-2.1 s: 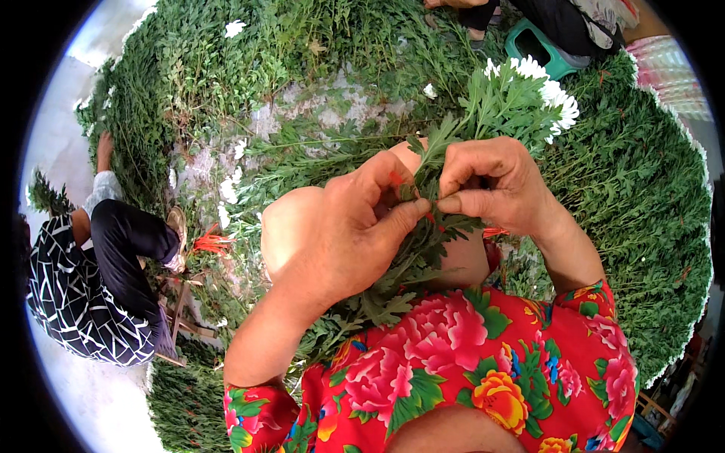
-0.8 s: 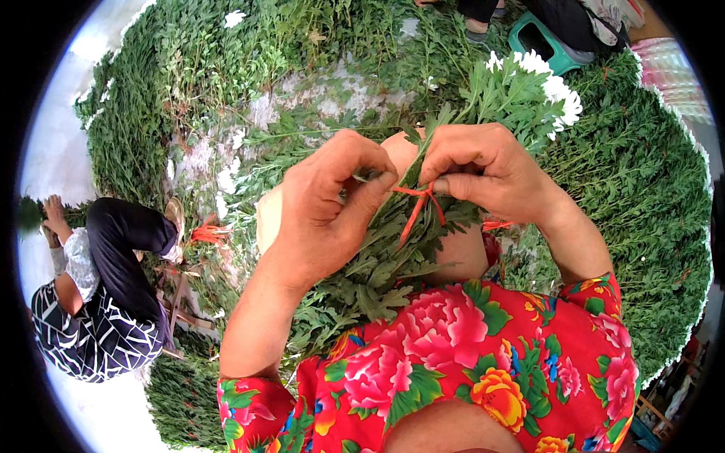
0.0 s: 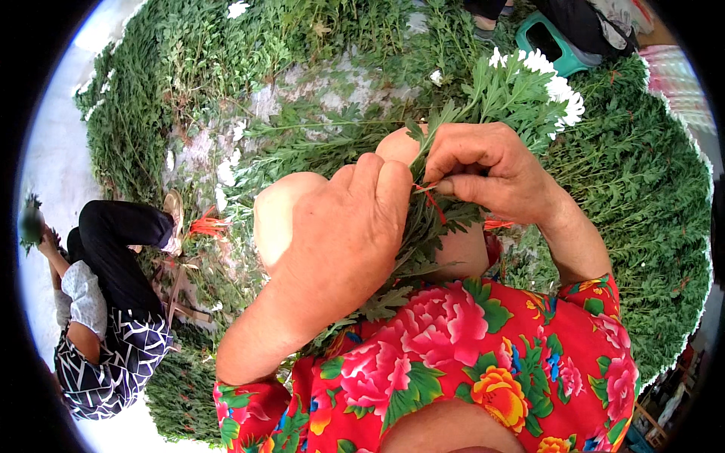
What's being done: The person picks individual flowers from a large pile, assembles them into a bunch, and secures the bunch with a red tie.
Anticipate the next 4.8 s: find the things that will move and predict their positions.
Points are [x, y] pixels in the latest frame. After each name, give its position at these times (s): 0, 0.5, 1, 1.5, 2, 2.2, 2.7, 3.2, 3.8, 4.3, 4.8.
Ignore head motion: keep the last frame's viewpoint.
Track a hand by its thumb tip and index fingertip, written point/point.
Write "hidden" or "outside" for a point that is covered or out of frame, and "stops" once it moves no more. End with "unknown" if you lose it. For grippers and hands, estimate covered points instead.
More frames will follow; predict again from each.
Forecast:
bunch of white chrysanthemums: [439, 190] [435, 200] [441, 196] [447, 192] [448, 192] [446, 188] [471, 169] [467, 180] [455, 174] [452, 175] [656, 184]
red tie: [427, 191] [427, 211] [449, 224] [435, 214] [429, 181] [418, 190] [415, 196] [412, 202] [392, 205] [388, 206] [701, 157]
left hand: [383, 204]/[389, 193] [365, 199]/[371, 188] [428, 200]/[426, 218] [425, 208]/[426, 199] [425, 211]/[420, 204] [422, 207]/[411, 203] [391, 218]/[398, 221] [389, 203]/[402, 192] [365, 265]/[383, 261] [388, 273]/[382, 183] [661, 194]/[680, 108]
right hand: [444, 187]/[434, 179] [478, 236]/[472, 225] [476, 226]/[467, 219] [481, 220]/[473, 215] [487, 156]/[472, 142] [463, 189]/[446, 176] [431, 208]/[417, 194] [415, 192]/[410, 187] [406, 193]/[408, 176] [436, 286]/[443, 269] [610, 194]/[632, 162]

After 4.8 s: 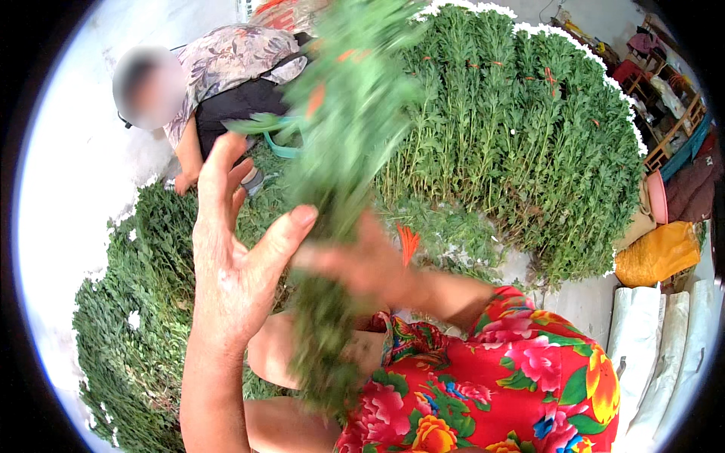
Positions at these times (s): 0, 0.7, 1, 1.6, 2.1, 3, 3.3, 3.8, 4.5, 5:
bunch of white chrysanthemums: hidden hidden hidden [286, 404] [286, 404] [284, 408] [290, 413] [293, 412] [285, 416] [296, 414]
left hand: [301, 221]/[238, 146] [233, 395]/[228, 385] [281, 428]/[274, 417] [307, 439]/[309, 433] [284, 412]/[284, 405] [266, 425]/[262, 414] [267, 433]/[263, 423] [265, 436]/[261, 423] [261, 436]/[255, 422] [275, 433]/[268, 422]
right hand: [313, 257]/[310, 202] [484, 117]/[497, 98] [410, 133]/[406, 115] [274, 348]/[257, 350] [265, 342]/[255, 336] [281, 397]/[271, 397] [285, 405]/[278, 405] [259, 356]/[252, 353] [280, 402]/[274, 405] [258, 370]/[247, 368]

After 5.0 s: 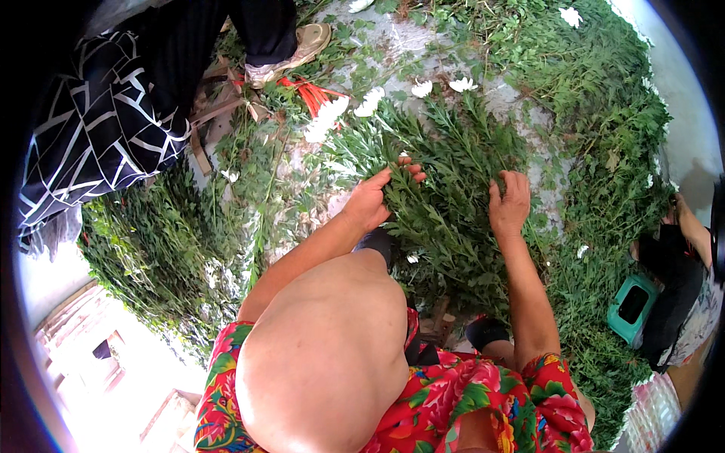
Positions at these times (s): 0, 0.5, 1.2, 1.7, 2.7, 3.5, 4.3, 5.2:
bunch of white chrysanthemums: [402, 195] [401, 201] [409, 183] [402, 194] [395, 203] [393, 209] [413, 200] [403, 207]
loose armful of leafy chrysanthemum stems: hidden hidden hidden hidden [588, 73] [594, 76] hidden [493, 144]
left hand: [391, 165]/[408, 159] [389, 171]/[406, 167] [402, 156]/[423, 155] [387, 164]/[405, 163] [353, 146]/[368, 148] [349, 149]/[364, 152] [377, 137]/[391, 136] [366, 152]/[383, 150]
right hand: [489, 184]/[499, 172] [471, 189]/[473, 180] [458, 192]/[459, 180] [440, 211]/[440, 198] [549, 63]/[590, 87] [563, 79]/[596, 95] [694, 238]/[708, 216] [547, 230]/[554, 223]

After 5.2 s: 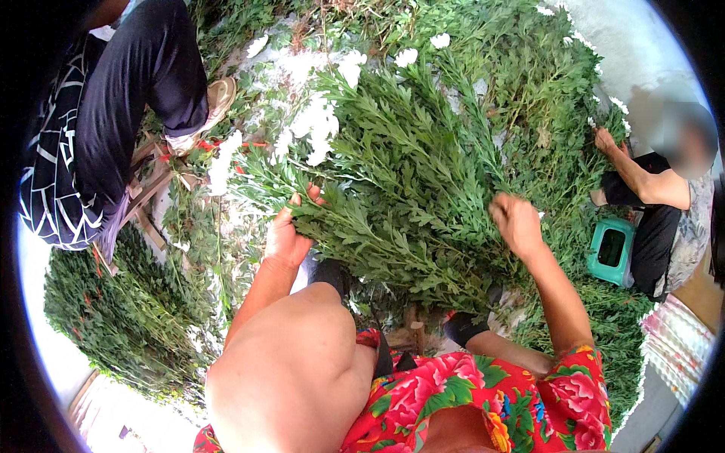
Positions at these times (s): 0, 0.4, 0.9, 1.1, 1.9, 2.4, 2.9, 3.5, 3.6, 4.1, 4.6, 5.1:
bunch of white chrysanthemums: [346, 232] [346, 224] [350, 215] [345, 212] [334, 203] [331, 210] [343, 224] [334, 236] [328, 238] stops
left hand: [292, 194]/[309, 186] [298, 188]/[316, 180] [306, 178]/[324, 172] [310, 179]/[329, 175] [312, 178]/[334, 174] [306, 186]/[326, 179] [303, 191]/[316, 183] [293, 206]/[306, 197] [288, 212]/[302, 203] [288, 215]/[301, 205] [289, 207]/[303, 198] [290, 207]/[302, 201]
right hand: [493, 214]/[499, 205] [470, 160]/[474, 153] [466, 155]/[468, 144] [492, 144]/[496, 134] [387, 205]/[380, 187] [367, 223]/[354, 206] [487, 127]/[494, 116] [463, 146]/[469, 133] [436, 175]/[441, 165] [422, 193]/[425, 184] [429, 190]/[441, 192] [417, 212]/[419, 200]

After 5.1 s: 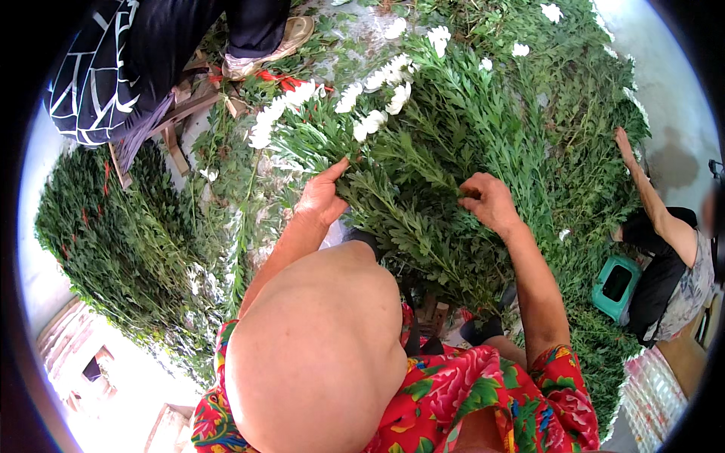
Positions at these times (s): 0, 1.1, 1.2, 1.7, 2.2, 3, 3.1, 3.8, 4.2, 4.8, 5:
bunch of white chrysanthemums: [372, 195] [360, 187] [359, 192] [354, 201] [354, 205] [355, 204] [359, 202] [360, 194] [366, 193] [355, 192] [358, 193]
left hand: [344, 157]/[357, 155] [344, 158]/[360, 157] [343, 161]/[354, 160] [331, 168]/[347, 164] [330, 169]/[344, 164] [332, 168]/[348, 163] [334, 167]/[350, 163] [341, 163]/[357, 161] [344, 162]/[358, 158] stops
right hand: [466, 195]/[471, 184] [397, 219]/[384, 203] [403, 207]/[399, 197] [436, 183]/[443, 171] [440, 191]/[445, 174] [440, 199]/[450, 189] [445, 205]/[452, 193] [486, 185]/[497, 161] [452, 181]/[449, 160] [382, 186]/[378, 174] [424, 163]/[420, 152]

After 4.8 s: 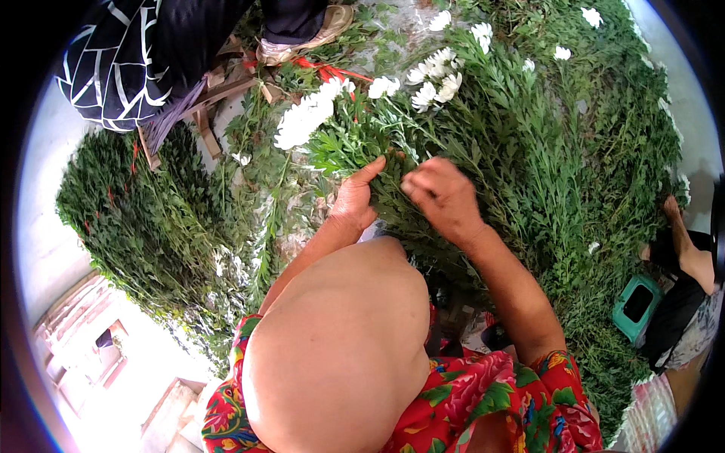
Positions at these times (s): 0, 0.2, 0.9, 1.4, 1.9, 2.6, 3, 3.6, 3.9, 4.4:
bunch of white chrysanthemums: [391, 187] [394, 188] [393, 186] [394, 181] [394, 191] [395, 193] [395, 193] [403, 182] [402, 177] [394, 168]
left hand: [380, 156]/[397, 152] [377, 154]/[399, 151] [375, 149]/[399, 144] [379, 151]/[399, 143] [374, 149]/[385, 149] [376, 149]/[386, 150] [376, 149]/[388, 151] [387, 142]/[402, 146] [381, 140]/[408, 140] [387, 148]/[407, 150]
right hand: [420, 183]/[416, 171] [463, 162]/[460, 151] [471, 184]/[467, 152] [426, 209]/[417, 177] [495, 164]/[501, 157] [486, 137]/[493, 126] [485, 168]/[488, 140] [521, 167]/[527, 128] [440, 182]/[432, 139] [405, 182]/[397, 153]

